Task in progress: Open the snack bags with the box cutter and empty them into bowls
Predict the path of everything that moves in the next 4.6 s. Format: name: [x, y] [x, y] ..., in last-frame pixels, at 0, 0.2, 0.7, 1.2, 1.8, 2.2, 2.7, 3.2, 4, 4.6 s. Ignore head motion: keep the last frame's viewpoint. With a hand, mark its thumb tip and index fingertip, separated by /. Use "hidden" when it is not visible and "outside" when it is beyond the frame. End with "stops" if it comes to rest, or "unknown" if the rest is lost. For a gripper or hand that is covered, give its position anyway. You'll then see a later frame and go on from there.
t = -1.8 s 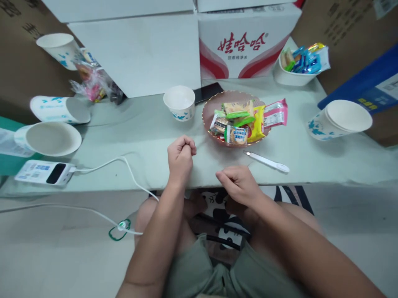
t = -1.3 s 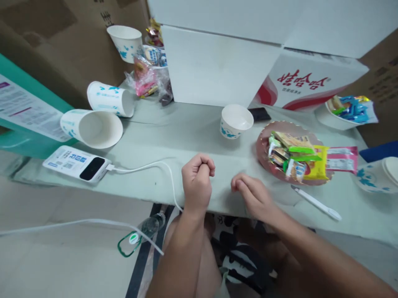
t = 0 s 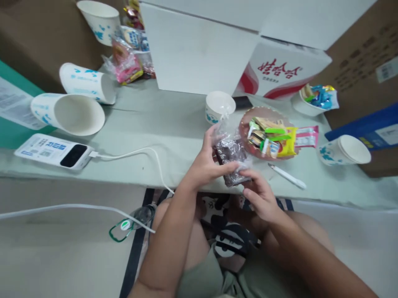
white box cutter: [288, 176] [288, 176] [288, 176] [285, 176] [277, 173] [264, 169] [275, 190] [289, 177] [299, 173] [299, 173]
brown cocoa snack packets: [231, 160] [242, 165] [239, 164] [238, 161] [236, 160] [238, 163] [238, 162] [238, 161] [247, 172] [246, 172]
clear plastic wrapper: [229, 152] [239, 160] [234, 162] [232, 159] [230, 158] [232, 160] [234, 160] [231, 159] [236, 169] [241, 173]
left hand: [238, 165]/[224, 128] [249, 169]/[250, 162] [253, 171]/[253, 167] [241, 160]/[247, 160] [243, 169]/[248, 162] [243, 178]/[249, 168] [242, 179]/[247, 171] [238, 163]/[235, 143] [235, 157]/[232, 162] [226, 154]/[221, 145]
right hand: [241, 188]/[235, 175] [251, 184]/[245, 179] [258, 174]/[257, 167] [291, 182]/[288, 180] [281, 176]/[272, 173] [264, 173]/[253, 163] [275, 192]/[262, 184] [294, 186]/[293, 183] [268, 179]/[259, 173] [317, 181]/[310, 176]

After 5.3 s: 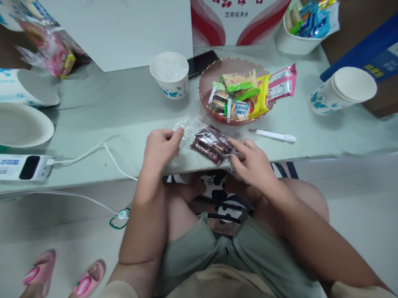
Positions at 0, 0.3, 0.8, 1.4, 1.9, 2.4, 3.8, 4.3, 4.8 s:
brown cocoa snack packets: [213, 145] [215, 144] [217, 141] [227, 139] [245, 141] [215, 87] stops
clear plastic wrapper: [211, 145] [218, 152] [220, 157] [210, 151] [201, 147] [196, 147] [203, 163] [226, 156] [222, 157]
left hand: [184, 129]/[179, 148] [202, 144]/[198, 150] [220, 151]/[215, 158] [209, 148]/[199, 150] [169, 127]/[164, 134] [169, 128]/[166, 132] [134, 120]/[149, 135] [190, 127]/[190, 129] [195, 127]/[194, 137]
right hand: [234, 154]/[227, 139] [233, 153]/[237, 162] [248, 147]/[248, 142] [214, 151]/[223, 138] [241, 153]/[245, 133] [232, 58]/[237, 81] [246, 133]/[250, 134] [286, 123]/[281, 121] [258, 138]/[251, 144]

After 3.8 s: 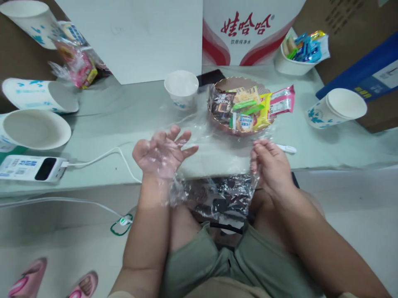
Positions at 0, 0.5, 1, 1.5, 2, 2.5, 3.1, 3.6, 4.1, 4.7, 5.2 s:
clear plastic wrapper: [211, 170] [232, 164] [228, 165] [224, 157] [233, 163] [223, 160] [221, 163] [228, 165] [227, 154] [229, 168] [230, 154]
left hand: [155, 129]/[164, 143] [200, 136]/[198, 138] [204, 136]/[201, 145] [190, 133]/[192, 133] [181, 129]/[182, 148] [190, 149]/[189, 130] [193, 129]/[198, 125] [217, 151]/[211, 145] [216, 153]/[209, 139] [224, 160]/[221, 134] [226, 158]/[224, 149]
right hand: [251, 143]/[254, 144] [287, 135]/[282, 133] [261, 148]/[255, 153] [267, 151]/[265, 144] [319, 139]/[288, 162] [261, 162]/[264, 142] [230, 165]/[230, 166] [252, 153]/[247, 158] [242, 156]/[247, 146] [247, 157]/[253, 155] [241, 158]/[245, 161]

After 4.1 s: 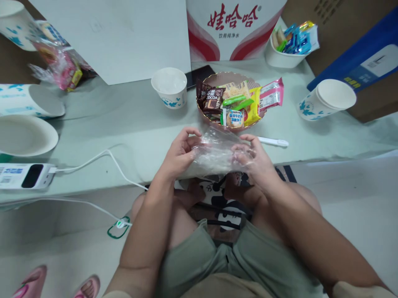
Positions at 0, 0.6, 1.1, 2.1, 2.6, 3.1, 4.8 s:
clear plastic wrapper: [218, 152] [219, 166] [220, 151] [214, 151] [216, 156] [172, 79] hidden
left hand: [206, 152]/[198, 137] [213, 158]/[210, 132] [215, 156]/[215, 147] [194, 141]/[190, 141] [210, 154]/[214, 148] [160, 132]/[157, 133] [121, 137]/[123, 144]
right hand: [232, 154]/[238, 143] [237, 154]/[243, 152] [231, 155]/[236, 158] [226, 160]/[231, 162] [215, 154]/[225, 141] [175, 87]/[179, 89] [82, 92]/[61, 75]

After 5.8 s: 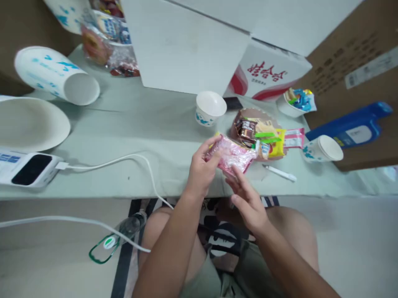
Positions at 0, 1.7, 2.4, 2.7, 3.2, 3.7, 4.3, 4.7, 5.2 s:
white box cutter: [280, 173] hidden [294, 172] stops
pink and yellow snack packets: [231, 155] [230, 165] [241, 175] [243, 173] [247, 173] [248, 175] [235, 171] [233, 166] [245, 169]
clear plastic wrapper: [231, 154] [232, 163] [238, 173] [248, 173] [253, 175] [255, 181] [234, 180] [226, 178] [237, 177]
left hand: [223, 146]/[220, 138] [232, 167]/[224, 153] [224, 164]/[224, 162] [214, 160]/[214, 159] [239, 168]/[236, 171] [235, 168]/[232, 164] [226, 175]/[229, 160] [218, 173]/[217, 168] [235, 169]/[230, 170]

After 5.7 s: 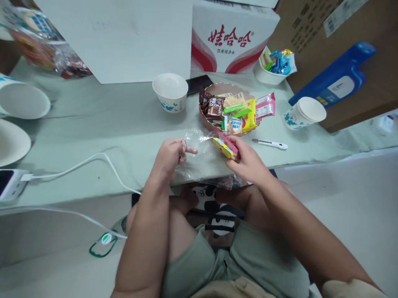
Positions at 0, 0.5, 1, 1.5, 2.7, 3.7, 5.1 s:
pink and yellow snack packets: [226, 147] [298, 126] [230, 105] [219, 108] [231, 107] stops
clear plastic wrapper: [200, 156] [211, 159] [215, 158] [213, 157] [218, 161] [222, 166] [218, 161]
left hand: [185, 152]/[183, 154] [179, 147]/[183, 153] [179, 148]/[185, 153] [182, 147]/[188, 155] [189, 138]/[188, 141] [193, 144]/[188, 148] [192, 135]/[182, 136]
right hand: [226, 161]/[221, 141] [275, 137]/[282, 122] [240, 98]/[245, 81] [221, 121]/[215, 117] [251, 152]/[253, 153] [261, 151]/[260, 154] [259, 157]/[261, 156]

